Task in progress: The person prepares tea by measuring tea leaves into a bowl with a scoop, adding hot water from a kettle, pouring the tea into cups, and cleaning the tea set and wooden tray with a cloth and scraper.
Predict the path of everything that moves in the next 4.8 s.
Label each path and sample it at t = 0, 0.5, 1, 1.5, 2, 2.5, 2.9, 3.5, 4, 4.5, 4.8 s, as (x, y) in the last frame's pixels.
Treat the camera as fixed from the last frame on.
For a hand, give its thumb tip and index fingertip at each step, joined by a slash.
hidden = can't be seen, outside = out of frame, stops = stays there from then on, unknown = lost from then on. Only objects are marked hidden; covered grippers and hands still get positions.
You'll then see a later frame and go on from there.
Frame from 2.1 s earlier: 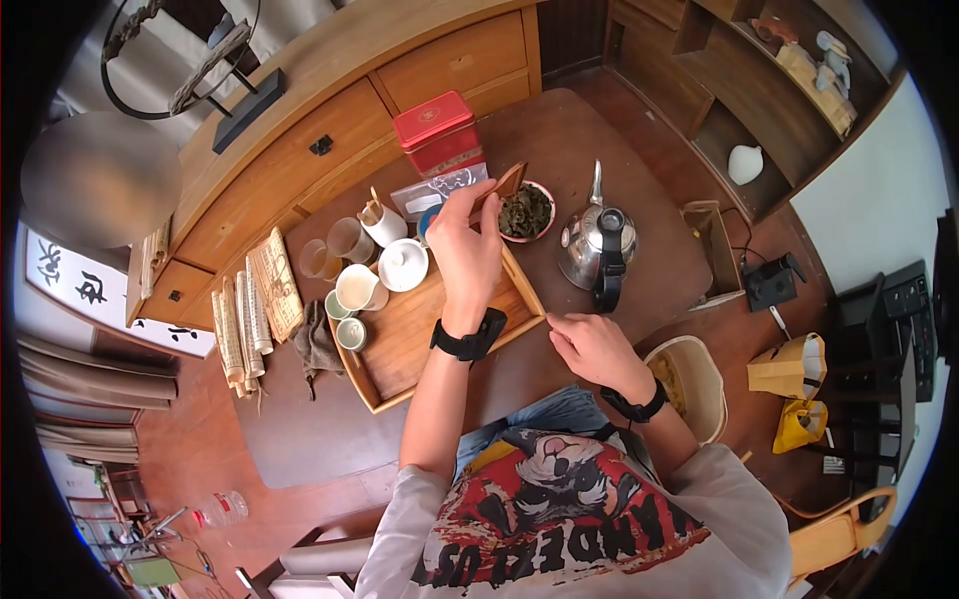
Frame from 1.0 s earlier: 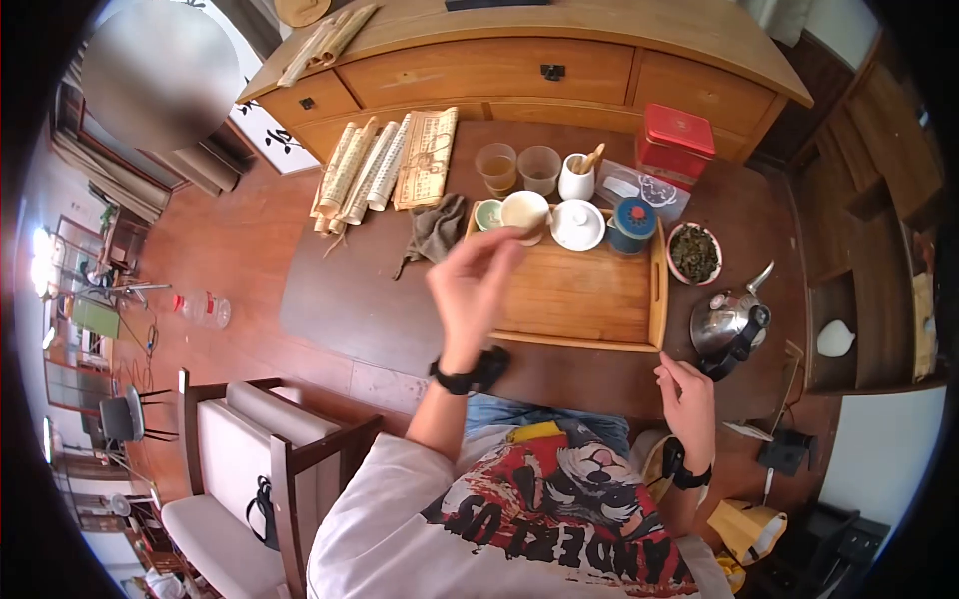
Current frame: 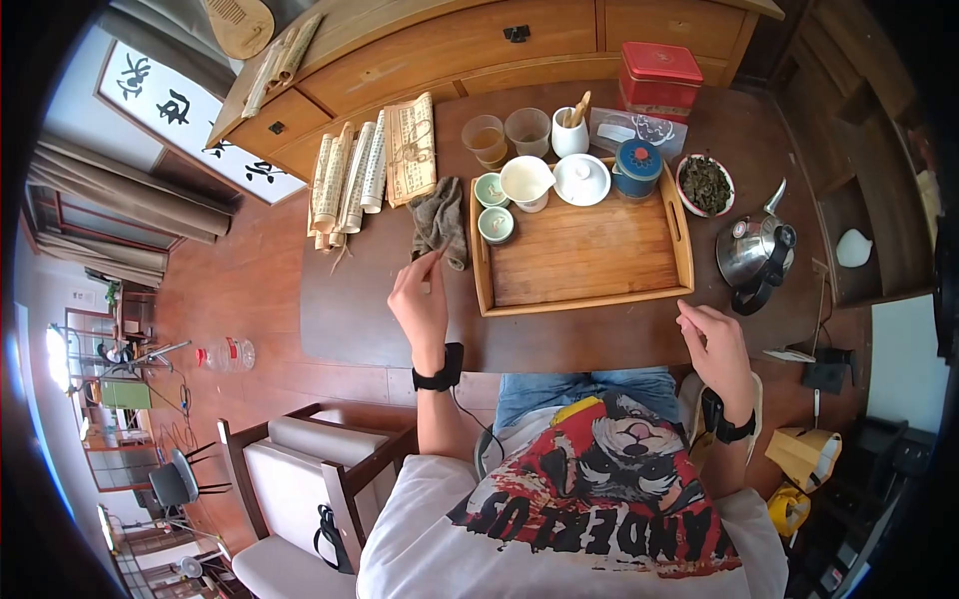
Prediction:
small wooden scraper: (436, 258) (567, 260) (659, 202) (665, 254) (626, 268) (512, 288) (607, 278) (651, 272) (659, 272) (675, 264) (710, 174)
left hand: (437, 262)/(437, 252) (547, 267)/(543, 255) (655, 227)/(657, 223) (657, 279)/(665, 269) (633, 280)/(635, 269) (492, 288)/(490, 283) (587, 272)/(585, 269) (637, 266)/(635, 265) (647, 267)/(646, 268) (661, 259)/(661, 258) (690, 186)/(690, 174)
right hand: (685, 322)/(681, 303) (686, 298)/(684, 283) (688, 266)/(692, 252) (685, 265)/(690, 262) (688, 264)/(691, 262) (688, 264)/(689, 261) (689, 264)/(690, 261) (688, 264)/(690, 261) (687, 264)/(689, 259) (700, 290)/(697, 262) (703, 291)/(704, 267)

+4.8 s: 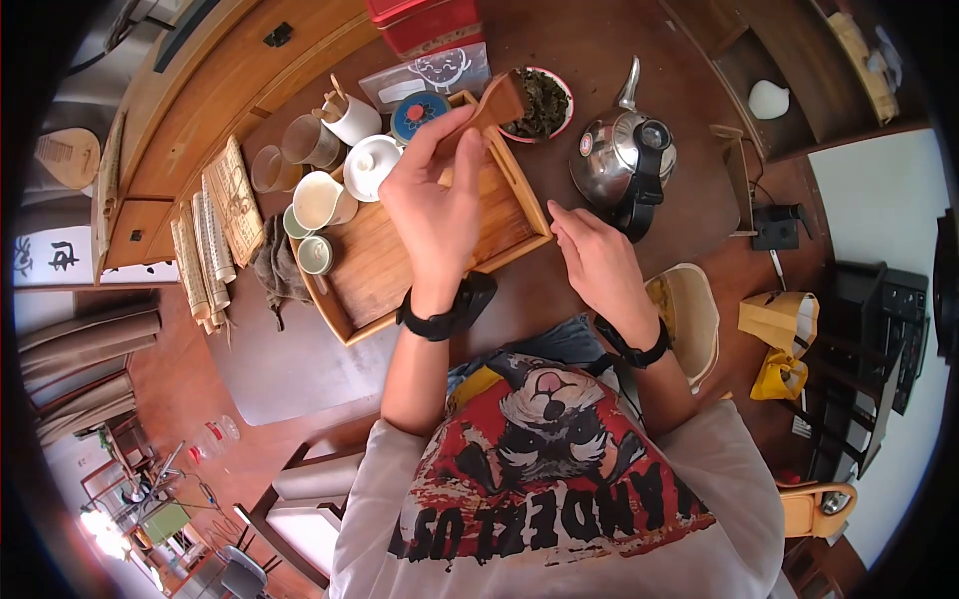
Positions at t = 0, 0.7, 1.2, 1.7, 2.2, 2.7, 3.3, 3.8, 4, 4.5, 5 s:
small wooden scraper: (499, 102) (502, 180) (503, 224) (505, 242) (496, 233) (475, 245) (422, 250) (420, 219) (427, 260) (414, 239) (391, 230)
left hand: (472, 133)/(471, 115) (471, 178)/(474, 162) (501, 250)/(512, 233) (477, 242)/(500, 226) (459, 244)/(487, 229) (440, 265)/(459, 254) (400, 269)/(407, 253) (410, 245)/(416, 230) (414, 288)/(422, 272) (395, 231)/(389, 215) (369, 215)/(360, 202)
right hand: (560, 236)/(553, 206) (553, 247)/(548, 215) (557, 249)/(549, 217) (556, 249)/(549, 218) (556, 250)/(549, 218) (556, 249)/(546, 217) (555, 245)/(544, 213) (555, 252)/(547, 217) (552, 250)/(546, 215) (518, 242)/(510, 215) (436, 220)/(426, 200)

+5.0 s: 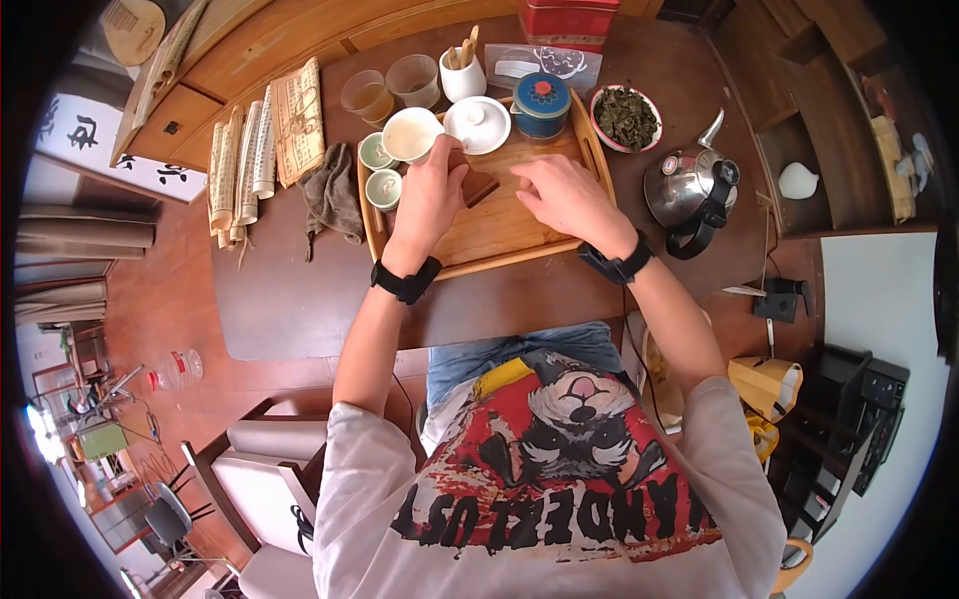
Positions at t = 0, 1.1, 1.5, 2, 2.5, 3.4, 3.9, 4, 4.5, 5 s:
small wooden scraper: (477, 187) (503, 224) (506, 230) (510, 234) (510, 233) (509, 235) (510, 236) (511, 237) (534, 222) (510, 212)
left hand: (459, 166)/(456, 151) (498, 201)/(496, 181) (500, 205)/(498, 187) (502, 210)/(504, 193) (506, 209)/(507, 195) (506, 208)/(508, 194) (507, 208)/(510, 197) (508, 208)/(511, 196) (520, 194)/(519, 184) (481, 185)/(475, 175)
right hand: (522, 191)/(516, 171) (523, 224)/(530, 219) (522, 225)/(526, 217) (524, 233)/(534, 228) (526, 233)/(532, 228) (525, 233)/(533, 227) (527, 234)/(535, 231) (528, 235)/(536, 232) (560, 216)/(559, 216) (527, 266)/(527, 256)

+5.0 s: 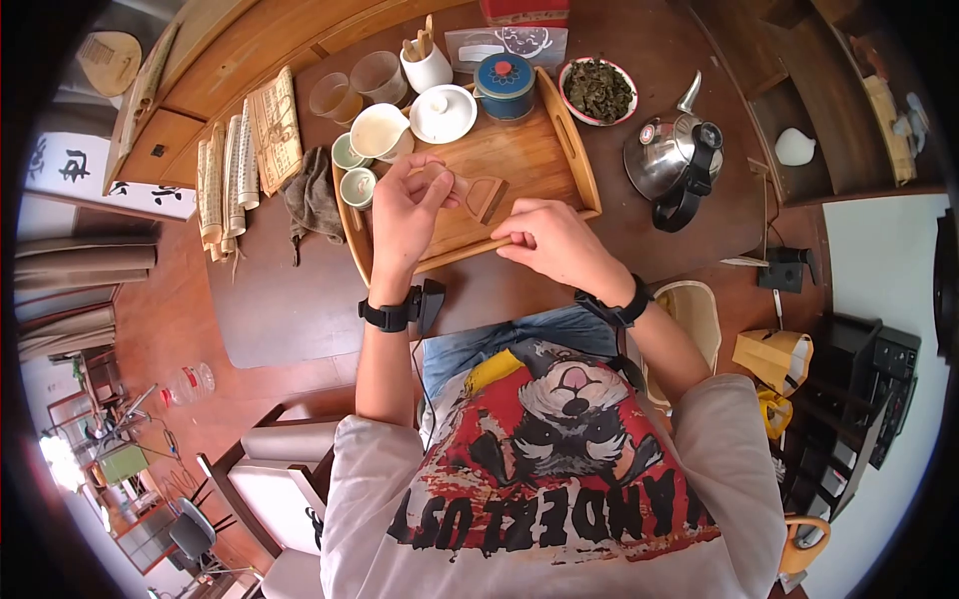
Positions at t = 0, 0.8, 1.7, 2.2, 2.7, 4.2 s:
small wooden scraper: (481, 198) (585, 79) (290, 198) (288, 220) (284, 232) (282, 220)
left hand: (448, 173)/(443, 163) (552, 94)/(539, 80) (289, 224)/(286, 213) (284, 247)/(283, 235) (263, 256)/(260, 250) (277, 243)/(273, 235)
right hand: (504, 251)/(503, 241) (547, 211)/(553, 215) (543, 201)/(558, 209) stops

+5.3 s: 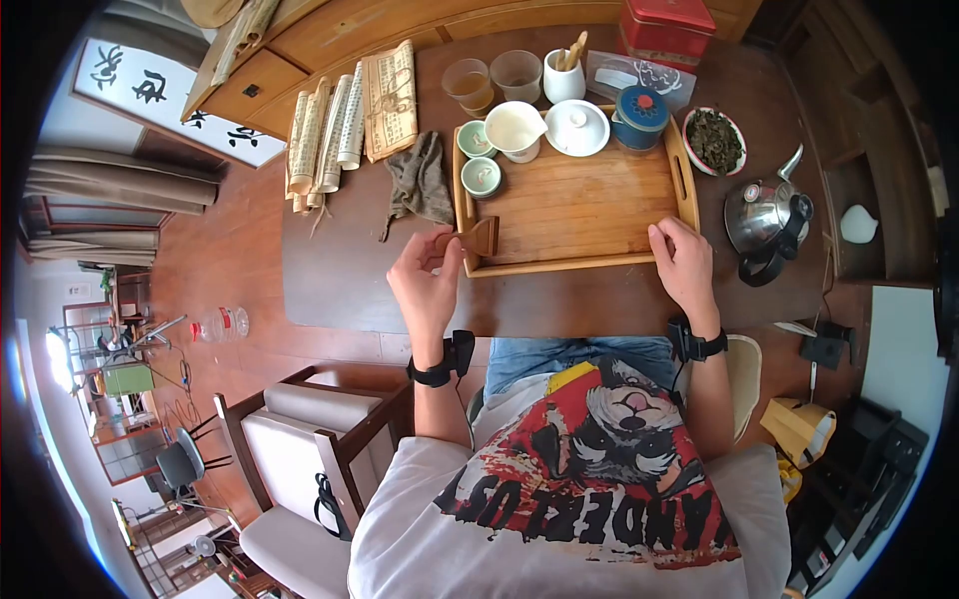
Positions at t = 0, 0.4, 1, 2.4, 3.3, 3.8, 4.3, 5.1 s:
small wooden scraper: (481, 237) (474, 244) (544, 220) (594, 220) (515, 239) (522, 238) stops
left hand: (450, 239)/(445, 228) (456, 239)/(452, 228) (514, 210)/(511, 203) (570, 212)/(566, 206) (484, 234)/(483, 232) (491, 233)/(489, 233) (495, 229)/(492, 228) (499, 226)/(497, 227)
right hand: (652, 227)/(663, 240) (651, 227)/(662, 239) (650, 229)/(662, 241) (688, 205)/(693, 221) stops

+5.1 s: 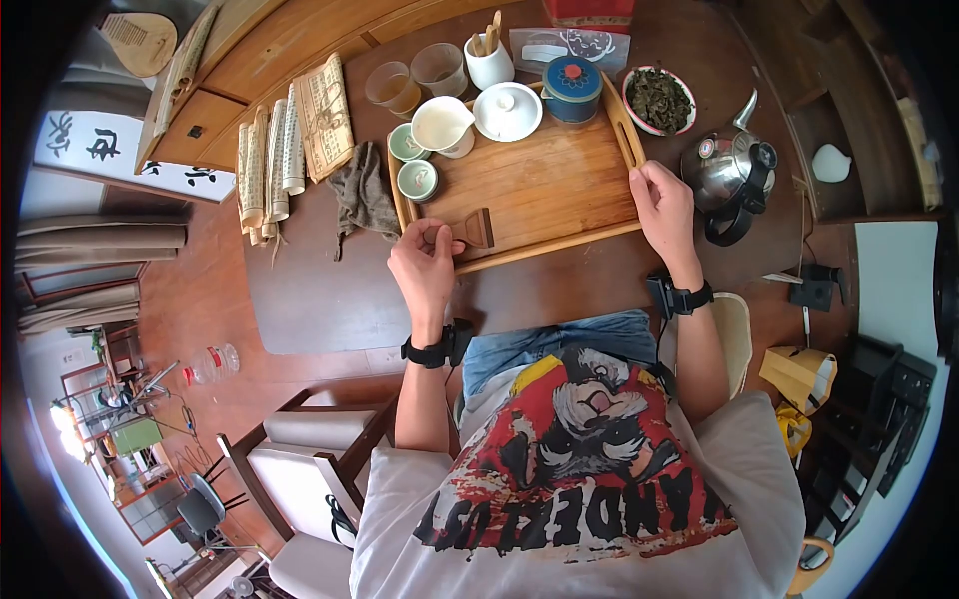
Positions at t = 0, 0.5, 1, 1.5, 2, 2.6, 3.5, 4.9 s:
small wooden scraper: (475, 229) (484, 227) (485, 221) (453, 238) (547, 211) (596, 220) (613, 152) (631, 202)
left hand: (445, 227)/(443, 227) (455, 223)/(454, 220) (480, 250)/(485, 234) (442, 243)/(437, 234) (523, 203)/(520, 195) (594, 241)/(598, 227) (608, 166)/(613, 159) (612, 211)/(626, 197)
right hand: (632, 170)/(642, 185) (633, 171)/(642, 184) (633, 172)/(643, 185) (633, 172)/(643, 185) (633, 171)/(643, 183) (634, 174)/(643, 185) (660, 221)/(666, 237) (649, 212)/(660, 237)

